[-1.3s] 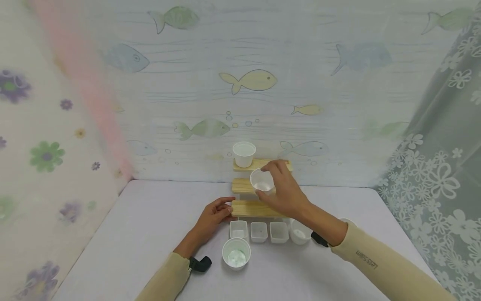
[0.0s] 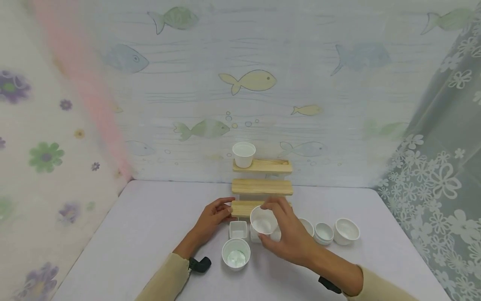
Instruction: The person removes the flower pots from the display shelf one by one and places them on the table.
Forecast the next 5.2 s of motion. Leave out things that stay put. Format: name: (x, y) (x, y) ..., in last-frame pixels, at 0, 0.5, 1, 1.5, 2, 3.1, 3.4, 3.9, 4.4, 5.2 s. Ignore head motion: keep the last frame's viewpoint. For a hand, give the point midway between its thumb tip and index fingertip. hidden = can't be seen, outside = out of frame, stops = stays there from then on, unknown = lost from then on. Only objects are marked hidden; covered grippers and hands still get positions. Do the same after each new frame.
round white flower pot: (264, 222) (265, 235) (263, 247) (264, 253) (264, 253) (264, 244) stops
round white flower pot: (243, 155) (243, 155) (243, 155) (243, 155) (243, 155) (243, 155) (243, 155) (243, 155) (243, 155) (243, 142)
left hand: (232, 204) (232, 205) (232, 204) (231, 204) (232, 205) (232, 204) (232, 204) (231, 195) (230, 188) (230, 188)
right hand: (258, 223) (260, 236) (259, 248) (259, 254) (259, 254) (254, 210) (253, 196) (249, 166) (247, 146) (243, 138)

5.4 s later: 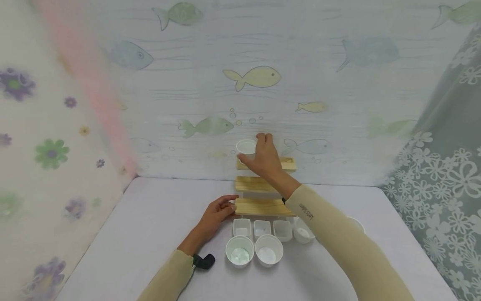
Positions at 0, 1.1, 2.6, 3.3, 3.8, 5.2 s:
round white flower pot: (247, 151) (248, 153) (263, 188) (288, 209) (300, 222) (295, 244)
right hand: (246, 146) (246, 150) (260, 188) (283, 206) (295, 219) (289, 242)

